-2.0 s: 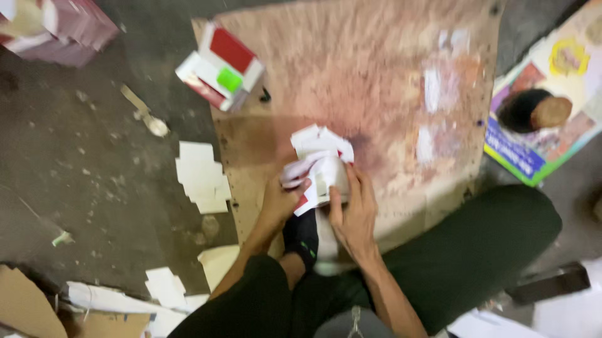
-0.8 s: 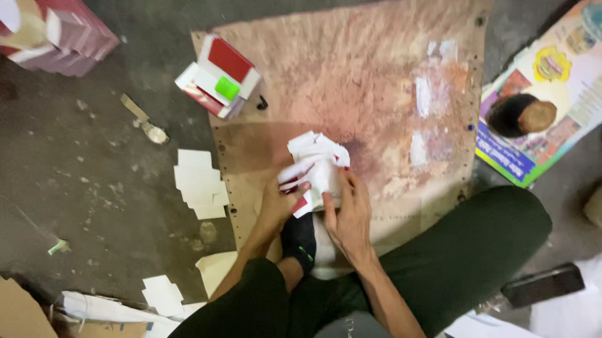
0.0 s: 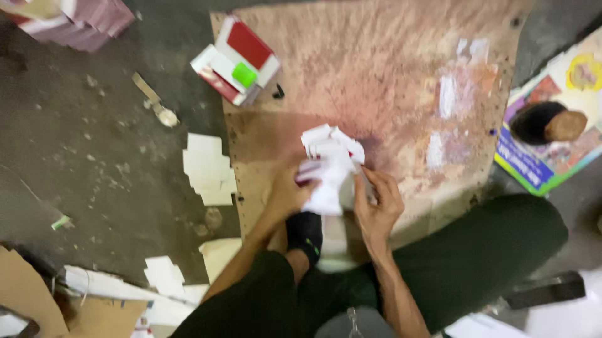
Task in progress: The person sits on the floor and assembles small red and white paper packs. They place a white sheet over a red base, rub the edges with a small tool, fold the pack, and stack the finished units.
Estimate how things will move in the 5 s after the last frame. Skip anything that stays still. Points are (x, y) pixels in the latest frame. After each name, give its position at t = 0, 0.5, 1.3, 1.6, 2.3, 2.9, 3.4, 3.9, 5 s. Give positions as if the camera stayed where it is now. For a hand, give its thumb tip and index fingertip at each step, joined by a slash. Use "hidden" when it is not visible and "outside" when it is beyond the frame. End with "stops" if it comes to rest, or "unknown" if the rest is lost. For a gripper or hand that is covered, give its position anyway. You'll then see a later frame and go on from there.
stack of red and white paper pack blanks: (330, 167) (318, 158) (321, 156) (325, 159) (318, 153) (325, 149) (323, 158) (317, 154) (310, 143)
left hand: (307, 179)/(305, 160) (303, 159)/(302, 150) (306, 154)/(299, 139) (314, 153)/(304, 134) (306, 151)/(293, 132) (298, 141)/(294, 130) (307, 144)/(298, 132) (311, 158)/(303, 145) (304, 149)/(296, 144)
right hand: (353, 179)/(360, 167) (340, 184)/(345, 170) (331, 177)/(341, 164) (333, 170)/(341, 150) (332, 172)/(343, 151) (330, 173)/(342, 151) (332, 174)/(339, 158) (334, 180)/(342, 160) (328, 179)/(337, 159)

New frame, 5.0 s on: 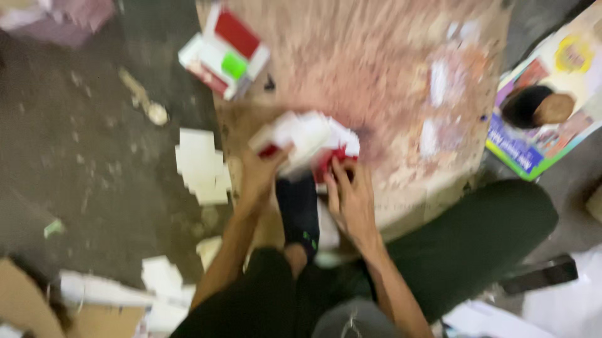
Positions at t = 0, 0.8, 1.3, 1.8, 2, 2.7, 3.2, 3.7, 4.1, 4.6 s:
stack of red and white paper pack blanks: (309, 146) (314, 139) (315, 143) (314, 139) (321, 141) (316, 150) (328, 143) (332, 150) (326, 162) (342, 147)
left hand: (304, 152)/(295, 147) (296, 147)/(294, 140) (284, 149)/(281, 146) (299, 159)/(293, 157) (305, 165)/(303, 155) (315, 150)/(308, 139) (322, 159)/(322, 141) (329, 178)/(322, 132) (315, 159)/(323, 123) (316, 153)/(299, 126)
right hand: (329, 182)/(337, 162) (326, 180)/(337, 171) (325, 179)/(341, 157) (324, 187)/(336, 168) (330, 179)/(337, 160) (341, 162)/(341, 151) (336, 174)/(330, 143) (343, 170)/(371, 150) (327, 172)/(340, 139) (338, 163)/(364, 122)

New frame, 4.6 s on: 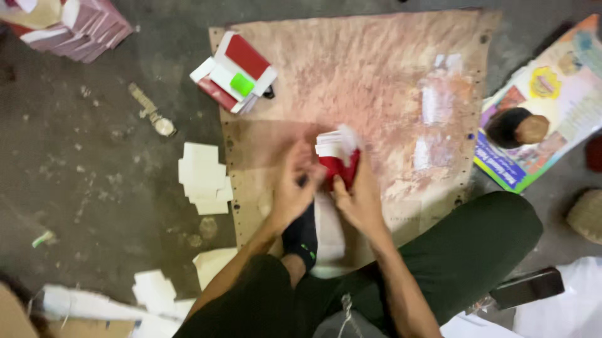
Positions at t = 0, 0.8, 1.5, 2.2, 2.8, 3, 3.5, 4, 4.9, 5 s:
stack of red and white paper pack blanks: (338, 158) (342, 153) (344, 162) (346, 163) (321, 153) (325, 156) (320, 151) (320, 167) (320, 169) (316, 153)
left hand: (314, 163)/(298, 139) (340, 180)/(342, 147) (350, 186)/(339, 128) (341, 164)/(333, 149) (307, 173)/(311, 143) (317, 185)/(311, 148) (330, 182)/(303, 137) (303, 155)/(309, 145) (306, 162)/(304, 141) (309, 161)/(312, 146)
right hand: (335, 173)/(356, 135) (389, 165)/(368, 142) (389, 191)/(374, 134) (357, 159)/(357, 143) (290, 215)/(310, 164) (296, 207)/(316, 152) (352, 178)/(364, 135) (322, 178)/(336, 145) (324, 175)/(348, 143) (333, 177)/(323, 148)

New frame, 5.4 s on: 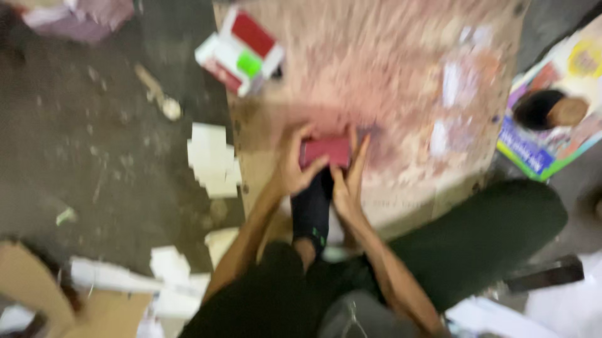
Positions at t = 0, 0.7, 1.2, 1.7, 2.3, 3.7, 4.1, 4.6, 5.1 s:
stack of red and white paper pack blanks: (325, 152) (328, 157) (330, 153) (332, 152) (329, 145) (330, 160) (331, 162) (341, 155) (330, 168)
left hand: (325, 160)/(313, 129) (329, 167)/(321, 144) (332, 164)/(323, 136) (332, 156)/(323, 133) (329, 150)/(320, 130) (330, 163)/(327, 147) (324, 170)/(329, 152) (330, 166)/(330, 151) (326, 159)/(334, 148)
right hand: (335, 170)/(369, 137) (339, 179)/(376, 149) (335, 160)/(370, 132) (347, 179)/(349, 164) (343, 187)/(340, 173) (339, 165)/(350, 135) (346, 172)/(347, 146) (337, 154)/(338, 148) (338, 159)/(346, 137)

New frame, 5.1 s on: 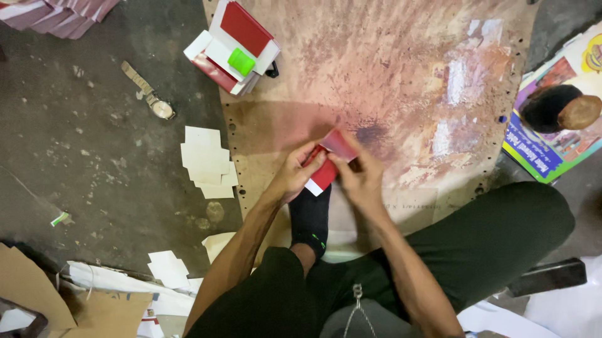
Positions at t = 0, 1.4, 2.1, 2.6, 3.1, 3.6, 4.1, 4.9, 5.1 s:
stack of red and white paper pack blanks: (328, 161) (345, 99) (385, 92) (391, 88) (398, 91) (398, 74) (404, 83) stops
left hand: (324, 151)/(332, 138) (307, 127)/(319, 102) (373, 95)/(380, 80) (363, 93)/(353, 60) (372, 109)/(393, 86) (370, 106)/(388, 84) (370, 110)/(388, 88) (400, 86)/(403, 60) (400, 87)/(407, 67)
right hand: (336, 152)/(345, 127) (374, 97)/(395, 56) (361, 112)/(407, 76) (354, 106)/(405, 74) (398, 89)/(469, 59) (400, 86)/(452, 50) (384, 104)/(389, 103) stops

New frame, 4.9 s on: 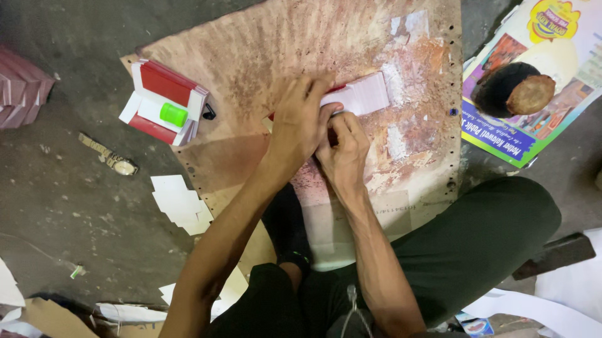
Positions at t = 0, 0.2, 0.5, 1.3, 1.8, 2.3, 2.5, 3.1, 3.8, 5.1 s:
stack of red and white paper pack blanks: (340, 100) (343, 100) (343, 100) (343, 98) (344, 100) (337, 102) (326, 114) (335, 110) (342, 102) (334, 103)
round black tool with wooden handle: (514, 92) (514, 92) (514, 92) (514, 92) (514, 92) (514, 92) (514, 92) (514, 92) (563, 80) (404, 78)
left hand: (336, 106)/(330, 79) (336, 107)/(337, 86) (337, 106)/(334, 88) (342, 94)/(339, 85) (342, 92)/(340, 83) (311, 138)/(320, 113) (317, 144)/(320, 115) (313, 146)/(313, 118) (305, 145)/(318, 114) (323, 130)/(302, 90)
right hand: (322, 126)/(328, 122) (322, 126)/(328, 121) (321, 128)/(328, 121) (326, 127)/(329, 124) (326, 130)/(328, 127) (322, 128)/(335, 115) (337, 117)/(364, 92) (452, 122)/(511, 98) (558, 104)/(598, 82) (394, 106)/(405, 84)

